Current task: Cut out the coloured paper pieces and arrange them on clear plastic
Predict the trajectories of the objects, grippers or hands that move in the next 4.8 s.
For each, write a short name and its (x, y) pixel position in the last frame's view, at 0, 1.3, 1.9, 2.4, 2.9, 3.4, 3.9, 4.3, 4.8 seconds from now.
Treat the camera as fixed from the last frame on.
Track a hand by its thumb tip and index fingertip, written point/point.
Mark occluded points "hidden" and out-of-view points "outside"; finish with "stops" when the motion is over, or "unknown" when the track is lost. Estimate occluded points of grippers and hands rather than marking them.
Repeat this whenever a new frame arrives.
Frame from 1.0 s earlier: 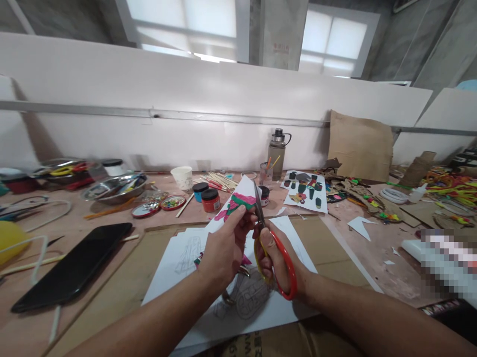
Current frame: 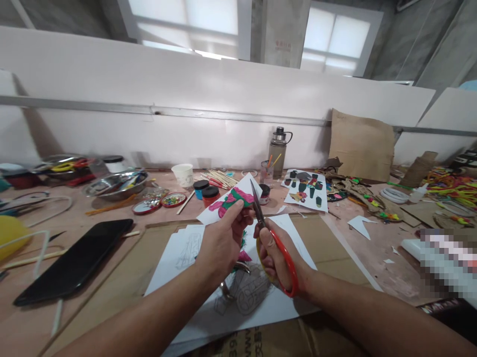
left hand: (249, 200)/(245, 208) (243, 196)/(241, 204) stops

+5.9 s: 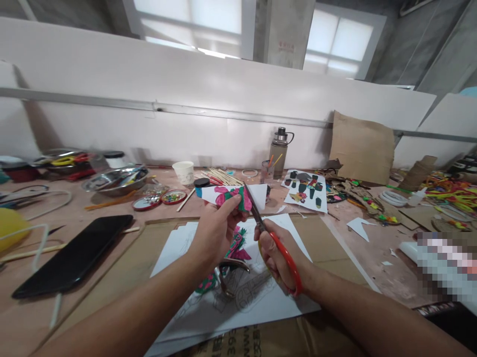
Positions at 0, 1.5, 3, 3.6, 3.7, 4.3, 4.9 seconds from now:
red and yellow handled scissors: (267, 233) (266, 235) (272, 221) (265, 235) (259, 240) (263, 248) (263, 248)
pink and green coloured paper piece: (232, 197) (232, 199) (217, 181) (209, 185) (208, 187) (210, 187) (215, 191)
white paper offcut: hidden hidden (229, 247) (229, 247) (229, 247) (227, 241) outside
left hand: (244, 195)/(241, 205) (247, 197)/(241, 206) (229, 188)/(219, 189) (220, 188)/(213, 190) (222, 190)/(215, 192) (224, 192)/(217, 193) (229, 195)/(221, 197)
right hand: (258, 234)/(256, 244) (255, 234)/(260, 245) (260, 220)/(262, 220) (274, 234)/(267, 224) (264, 237)/(250, 228) (241, 243)/(237, 250) (320, 352)/(328, 353)

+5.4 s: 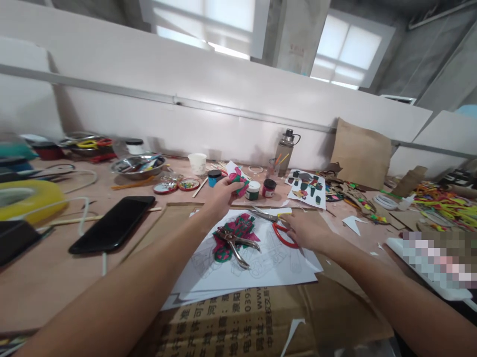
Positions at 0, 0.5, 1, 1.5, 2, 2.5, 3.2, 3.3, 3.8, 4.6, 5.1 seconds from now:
red and yellow handled scissors: (276, 222) (285, 196) (278, 204) (281, 204) (277, 208) stops
pink and green coloured paper piece: (238, 179) (237, 175) (246, 178) (248, 177) (251, 179) stops
left hand: (246, 185)/(241, 183) (247, 181)/(244, 180) (254, 184)/(249, 182) (256, 185)/(251, 183) (259, 187)/(253, 186) (260, 188)/(256, 187) stops
right hand: (291, 233)/(284, 226) (283, 212)/(276, 188) (269, 215)/(269, 203) (272, 212)/(270, 209) (269, 215)/(266, 218) (270, 212)/(267, 217) (273, 210)/(271, 219) stops

